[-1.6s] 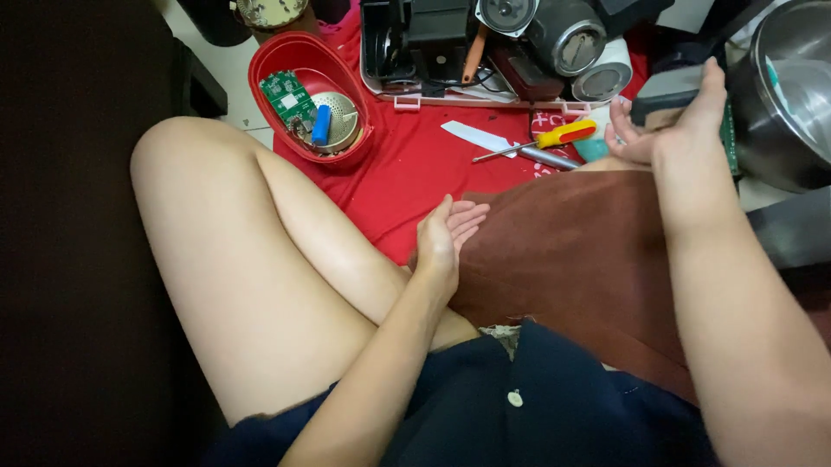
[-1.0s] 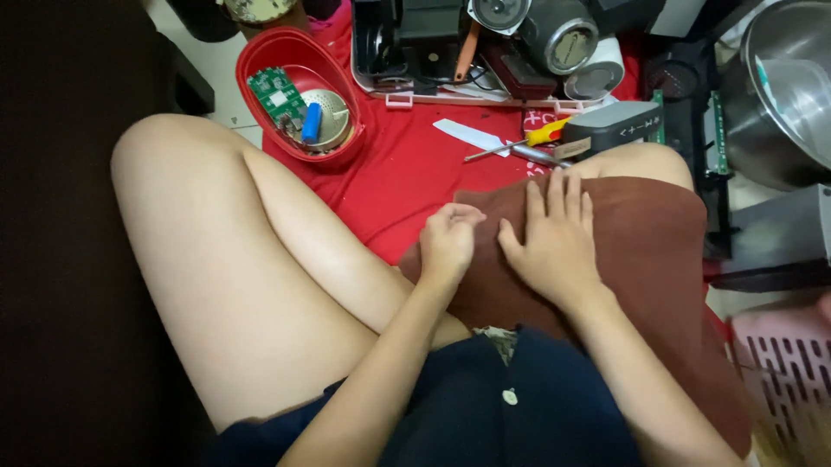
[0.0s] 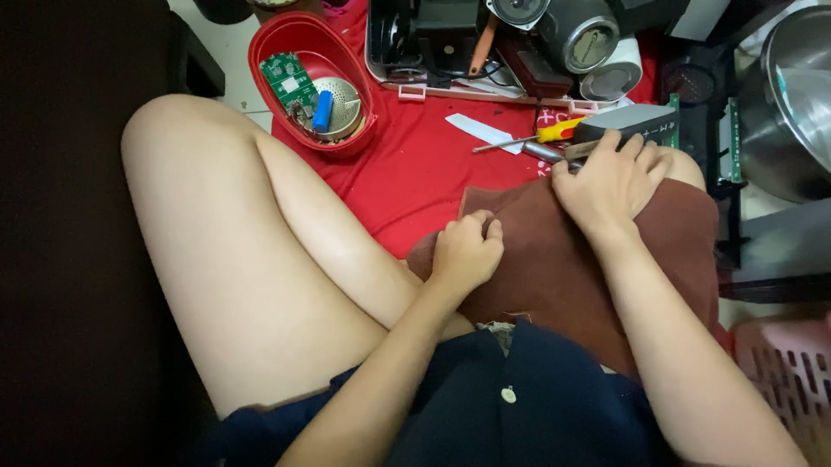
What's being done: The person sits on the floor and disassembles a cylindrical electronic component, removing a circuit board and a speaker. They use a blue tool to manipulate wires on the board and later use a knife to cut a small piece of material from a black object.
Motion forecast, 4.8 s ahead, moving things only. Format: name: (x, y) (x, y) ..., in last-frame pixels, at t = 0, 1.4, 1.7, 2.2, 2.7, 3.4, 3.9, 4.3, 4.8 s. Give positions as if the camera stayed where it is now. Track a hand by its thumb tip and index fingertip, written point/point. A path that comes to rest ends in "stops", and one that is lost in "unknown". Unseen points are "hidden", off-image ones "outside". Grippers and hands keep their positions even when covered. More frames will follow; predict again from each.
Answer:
small black-handled screwdriver: hidden hidden hidden hidden hidden (573, 129) (646, 159) (642, 166) (651, 171)
left hand: (495, 226)/(490, 221) (475, 217)/(466, 223) (484, 148)/(476, 151) (467, 138)/(465, 159) (465, 132)/(461, 148) (586, 83)/(600, 64) (681, 112)/(676, 83) (675, 115)/(663, 98) (671, 133)/(659, 114)
right hand: (563, 166)/(611, 142) (626, 148)/(665, 135) (620, 57)/(629, 38) outside outside (574, 126)/(552, 126) (645, 145)/(606, 142) (653, 142)/(617, 125) (664, 148)/(631, 168)

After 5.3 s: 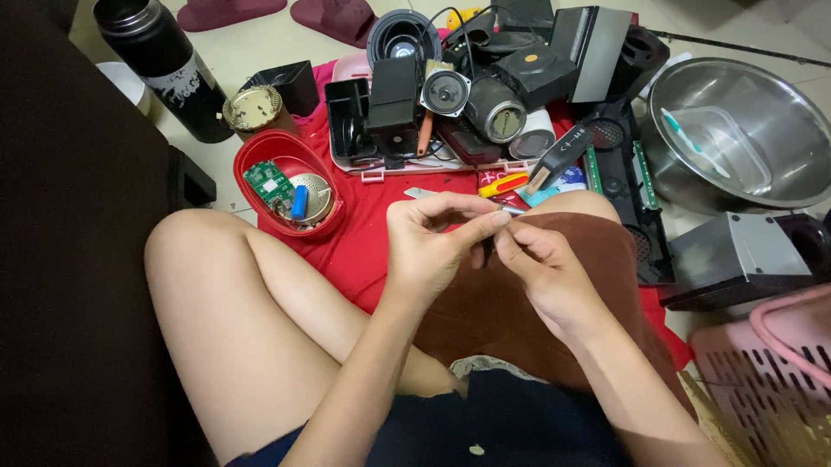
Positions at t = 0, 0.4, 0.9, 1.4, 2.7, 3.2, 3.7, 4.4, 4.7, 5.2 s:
serrated steel knife: (467, 202) (467, 202) (467, 202) (467, 202) (467, 202) (441, 199) (399, 224) (419, 257) (423, 260) (425, 263)
small black-handled screwdriver: (490, 241) (505, 245) (501, 239) (487, 234) (515, 233) (520, 227) (511, 232) (465, 262) (462, 266) (465, 271)
left hand: (503, 219)/(493, 204) (507, 206)/(485, 181) (496, 198)/(471, 178) (476, 210)/(458, 194) (459, 219)/(454, 227) (468, 194)/(451, 207) (412, 218)/(409, 222) (425, 283)/(415, 286) (426, 285)/(416, 291) (427, 287)/(417, 295)
right hand: (493, 232)/(470, 235) (500, 220)/(493, 268) (493, 217)/(490, 268) (473, 227)/(471, 231) (512, 222)/(505, 220) (517, 222)/(507, 222) (506, 226)/(498, 219) (448, 255)/(450, 261) (447, 258)/(453, 268) (451, 264)/(457, 271)

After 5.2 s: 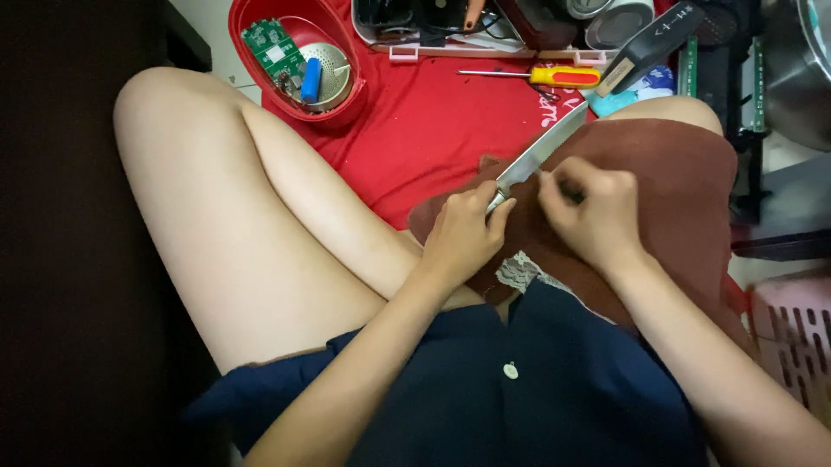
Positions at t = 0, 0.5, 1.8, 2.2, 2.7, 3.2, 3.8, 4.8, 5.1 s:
serrated steel knife: (515, 173) (515, 173) (519, 170) (517, 171) (519, 168) (494, 144) (548, 121) stops
small black-handled screwdriver: (565, 187) (558, 194) (567, 191) (559, 197) (579, 178) (609, 157) (618, 147) (579, 138) (580, 136)
left hand: (511, 203)/(495, 211) (512, 203)/(496, 211) (517, 195)/(501, 219) (515, 196)/(499, 219) (523, 196)/(507, 216) (499, 172)/(491, 182) (537, 127)/(531, 113) (535, 148)/(534, 168) (543, 84)/(550, 95)
right hand: (547, 177)/(553, 187) (539, 185)/(547, 195) (546, 177)/(557, 190) (539, 182)/(546, 194) (557, 159)/(557, 167) (594, 140)/(594, 147) (599, 119)/(583, 125) (572, 116)/(557, 145) (571, 119)/(554, 138)

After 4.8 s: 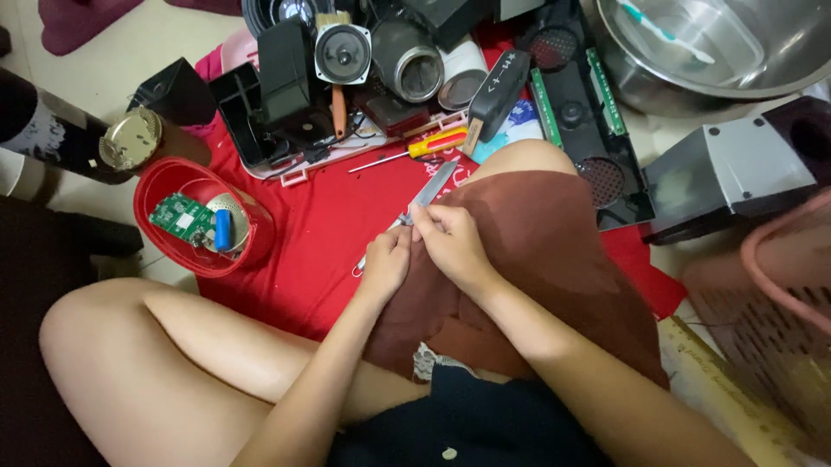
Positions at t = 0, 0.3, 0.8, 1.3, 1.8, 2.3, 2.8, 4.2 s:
small black-handled screwdriver: (428, 223) (429, 221) (431, 217) hidden hidden hidden (382, 293) (315, 356)
red and black portable radio: (390, 110) (390, 110) (379, 113) (339, 135) (379, 232) (354, 286) (367, 276) (344, 286)
left hand: (407, 232)/(419, 245) (393, 175)/(406, 180) (381, 102)/(375, 124) (341, 168)/(348, 187) (355, 301)/(371, 305) (285, 299)/(328, 285) (350, 302)/(342, 287) (340, 358)/(330, 342)
right hand: (414, 209)/(413, 236) (417, 207)/(411, 228) (415, 203)/(409, 231) (434, 190)/(421, 214) (365, 272)/(386, 268) (370, 316)/(337, 306) (387, 298)/(366, 305) (326, 353)/(322, 386)

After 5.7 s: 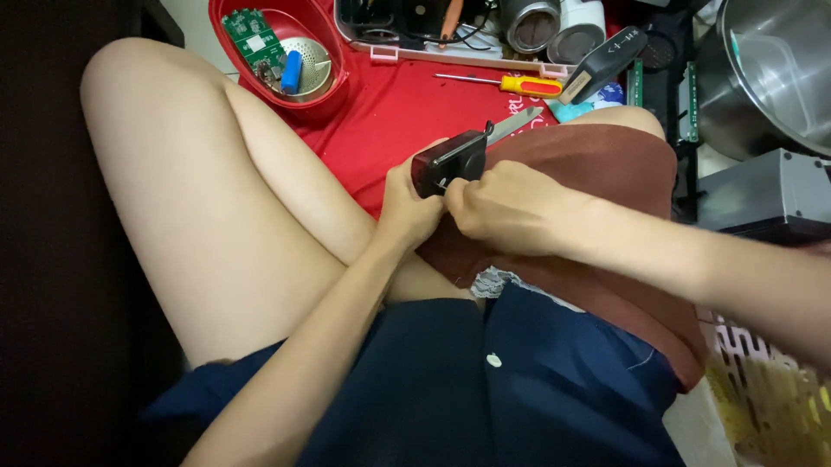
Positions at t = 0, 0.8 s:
right hand: (475, 202)/(473, 202) (455, 187)/(450, 205)

